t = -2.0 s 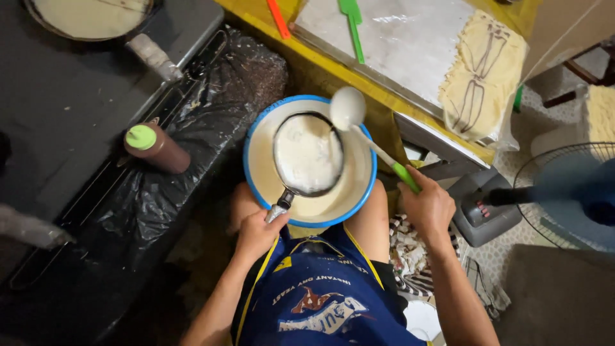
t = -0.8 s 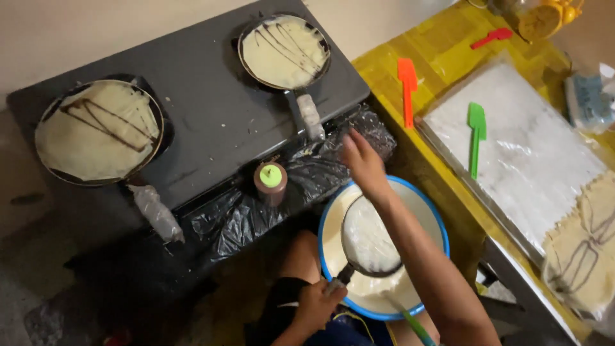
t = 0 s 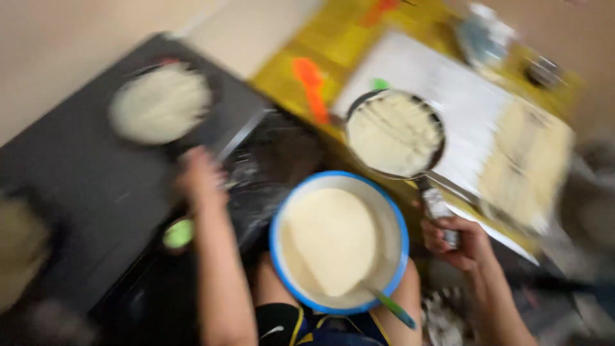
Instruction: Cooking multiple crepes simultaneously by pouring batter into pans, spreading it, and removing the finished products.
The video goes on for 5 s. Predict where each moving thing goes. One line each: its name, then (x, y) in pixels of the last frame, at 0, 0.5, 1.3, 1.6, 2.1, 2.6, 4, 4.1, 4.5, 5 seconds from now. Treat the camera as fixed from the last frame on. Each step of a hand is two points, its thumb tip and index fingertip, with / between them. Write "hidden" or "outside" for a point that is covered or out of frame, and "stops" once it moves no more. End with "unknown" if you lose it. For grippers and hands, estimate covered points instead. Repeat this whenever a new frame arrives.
small black frying pan with wrapped handle: (161, 104) (159, 112) (155, 127) stops
small black frying pan with wrapped handle: (394, 135) (566, 127) (367, 132) (110, 242) (172, 273) (349, 260) (315, 242) (321, 244) (319, 242) (320, 222)
ladle with green handle: (386, 302) (386, 302) (386, 302) (386, 302) (386, 302) (386, 302) (382, 278) (383, 269) (406, 267) (374, 254)
chocolate sauce squeeze bottle with green cap: (181, 236) (181, 236) (181, 236) (210, 239) (265, 243) (407, 311) (213, 231) stops
crepe with chocolate lines: (392, 134) (525, 152) stops
left hand: (194, 150)/(203, 157) (222, 210)/(238, 209) (383, 267)/(365, 234) (229, 342)/(216, 326) outside (334, 322)/(327, 335) (300, 318)/(288, 330) (301, 314)/(288, 322) (288, 300)/(273, 296) (302, 270)/(298, 282)
right hand: (438, 217)/(436, 219) (539, 205)/(559, 187) (412, 222)/(388, 234) (255, 248)/(263, 239) (260, 255)/(271, 205) (395, 316)/(401, 282) (405, 286)/(405, 285) (413, 279)/(411, 277) (466, 291)/(452, 274) (428, 284)/(417, 262)

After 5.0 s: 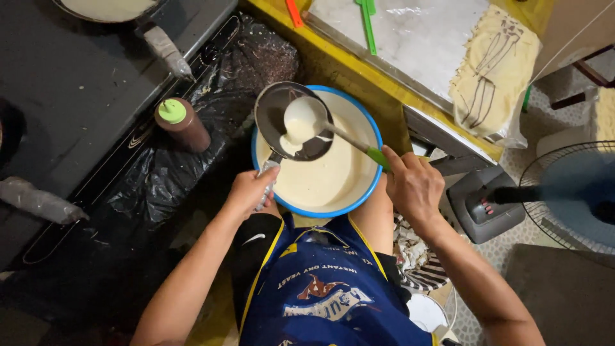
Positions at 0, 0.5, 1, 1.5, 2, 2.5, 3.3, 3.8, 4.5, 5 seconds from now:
small black frying pan with wrapped handle: (294, 121) (288, 125) (324, 145) (339, 145) (321, 138) (318, 151) (306, 150) (29, 105) hidden hidden
small black frying pan with wrapped handle: (40, 201) (40, 201) (40, 201) (40, 201) (40, 201) (40, 201) (40, 201) outside (479, 82) (514, 55)
ladle with green handle: (346, 137) (341, 119) (350, 140) (387, 138) (391, 140) (358, 191) hidden hidden (368, 205) (368, 205)
crepe with chocolate lines: outside outside outside outside outside outside outside outside (478, 81) (490, 75)
left hand: (277, 169)/(273, 183) (287, 191)/(294, 199) (303, 174)/(301, 190) (310, 205)/(299, 214) (296, 200)/(284, 203) (271, 202)/(264, 187) (277, 205)/(277, 203) (113, 189)/(128, 195) (55, 128)/(37, 131) unknown
right hand: (395, 170)/(386, 149) (397, 155)/(383, 135) (393, 177)/(387, 155) (417, 184)/(419, 161) (415, 183)/(423, 163) (378, 207)/(372, 198) (121, 196)/(129, 187) (10, 111)/(2, 137) (465, 154)/(457, 161) (501, 122)/(520, 104)

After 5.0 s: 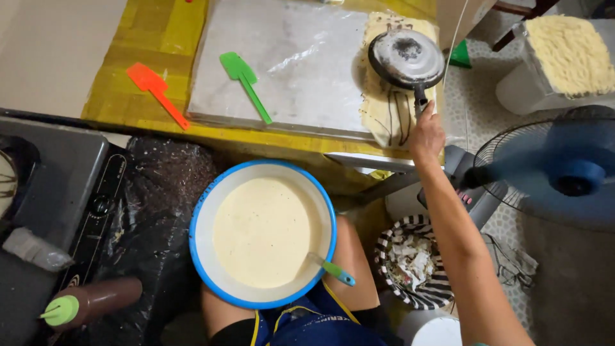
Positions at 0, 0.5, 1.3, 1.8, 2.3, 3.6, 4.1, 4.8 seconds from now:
small black frying pan with wrapped handle: (406, 59) (374, 32) hidden hidden (27, 274) (249, 265) (191, 280) (120, 325)
ladle with green handle: (331, 268) (331, 268) (331, 268) (331, 268) (331, 268) (331, 268) (331, 268) (322, 252)
chocolate sauce squeeze bottle with green cap: (94, 301) (94, 301) hidden hidden hidden (319, 279) (272, 255) (77, 306)
crepe with chocolate lines: (383, 99) (394, 85) (392, 76) (392, 68) (401, 76) stops
right hand: (427, 124)/(435, 101) (407, 119)/(414, 95) (368, 114)/(376, 98) (398, 78)/(393, 75) (389, 106)/(392, 106) (310, 307)/(294, 261) (242, 262)/(268, 227) (259, 278)/(249, 255)

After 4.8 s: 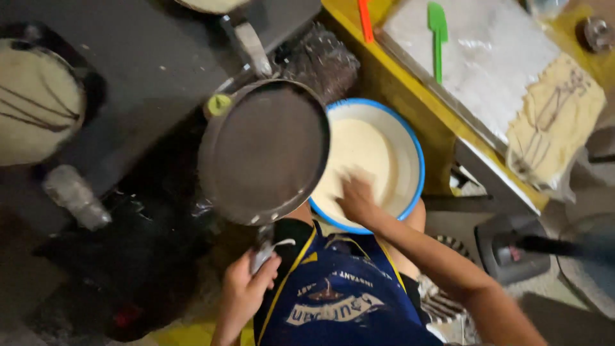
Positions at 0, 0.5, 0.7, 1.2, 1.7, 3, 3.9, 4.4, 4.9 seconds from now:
small black frying pan with wrapped handle: (213, 5) (213, 5) (213, 5) (213, 5) (213, 5) (213, 5) (213, 5) (213, 5) outside
small black frying pan with wrapped handle: (265, 151) (361, 164) (370, 166) (359, 153) (349, 141) (428, 175) (380, 180) (345, 153) outside
ladle with green handle: (414, 208) (421, 194) (432, 200) (408, 172) (415, 149) (450, 192) (396, 220) (403, 226) (410, 233)
left hand: (275, 261)/(276, 262) (312, 218)/(291, 223) (311, 207)/(291, 207) (320, 193)/(315, 208) (328, 210)/(330, 224) (365, 234)/(352, 244) (315, 218)/(306, 214) (330, 215)/(326, 225) (288, 80)/(293, 107)
right hand: (333, 198)/(341, 175) (448, 213)/(444, 213) (469, 223)/(466, 211) (445, 215)/(443, 193) (452, 198)/(453, 176) (479, 237)/(485, 220) (409, 235)/(404, 225) (356, 178)/(354, 158) outside/(277, 2)

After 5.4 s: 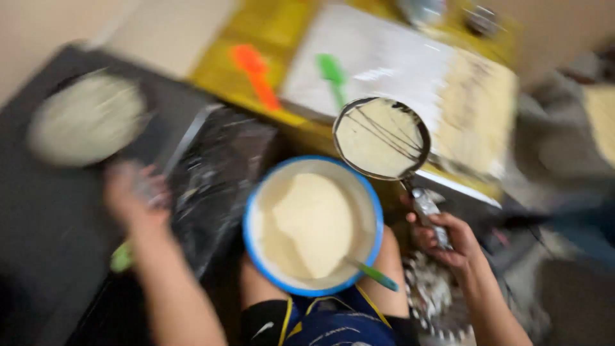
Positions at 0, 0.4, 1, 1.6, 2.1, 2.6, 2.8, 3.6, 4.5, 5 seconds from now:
small black frying pan with wrapped handle: (381, 138) (495, 96) (471, 68) outside (206, 273) (320, 248) (318, 245) (135, 312) (287, 224) (278, 212)
small black frying pan with wrapped handle: (88, 120) (89, 130) (90, 143) stops
ladle with green handle: (371, 273) (371, 273) (371, 273) (371, 273) (371, 273) (371, 273) (371, 273) hidden (378, 239) (337, 229)
chocolate sauce squeeze bottle with green cap: (123, 257) (123, 257) (123, 257) (123, 257) (287, 273) (383, 268) (402, 288) hidden (161, 254) (161, 254)
crepe with chocolate lines: (380, 137) (427, 121) (475, 105) stops
left hand: (128, 170)/(135, 167) (230, 242)/(272, 246) (309, 261)/(307, 248) outside outside (323, 312)/(319, 327) (317, 312)/(316, 326) outside (273, 283)/(255, 287) (269, 261)/(273, 277)
right hand: (433, 220)/(405, 200) (493, 173)/(511, 148) (462, 157)/(467, 145) (175, 271)/(183, 209) (276, 282)/(276, 230) (360, 275)/(370, 241) (377, 304)/(379, 258) (230, 258)/(228, 240) (426, 246)/(415, 229) (390, 244)/(378, 228)

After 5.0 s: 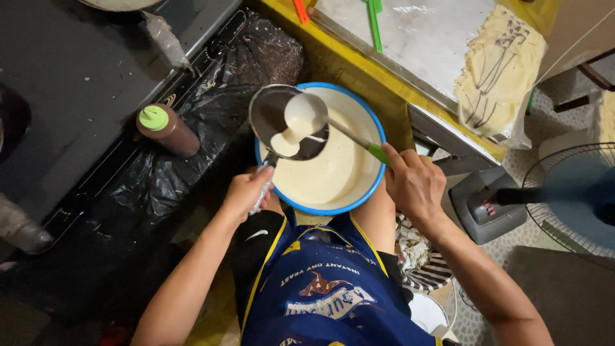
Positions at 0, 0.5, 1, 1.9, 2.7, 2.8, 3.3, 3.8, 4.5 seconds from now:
small black frying pan with wrapped handle: (289, 122) (284, 125) (326, 149) (348, 144) (305, 136) (306, 136) (313, 138) (332, 136) (286, 109)
ladle with green handle: (348, 134) (335, 118) (350, 138) (386, 125) (383, 163) (370, 180) (381, 121) (377, 114) (353, 197)
left hand: (271, 168)/(272, 186) (291, 196)/(297, 208) (302, 181)/(296, 200) (318, 216)/(312, 226) (275, 208)/(256, 212) (276, 213)/(258, 217) (289, 206)/(280, 221) (300, 205)/(299, 216) (287, 216)/(279, 219)
right hand: (393, 166)/(385, 148) (385, 155)/(374, 137) (389, 177)/(387, 155) (419, 173)/(419, 149) (405, 193)/(408, 181) (393, 201)/(395, 192) (415, 178)/(414, 155) (410, 171)/(407, 150) (363, 205)/(368, 198)

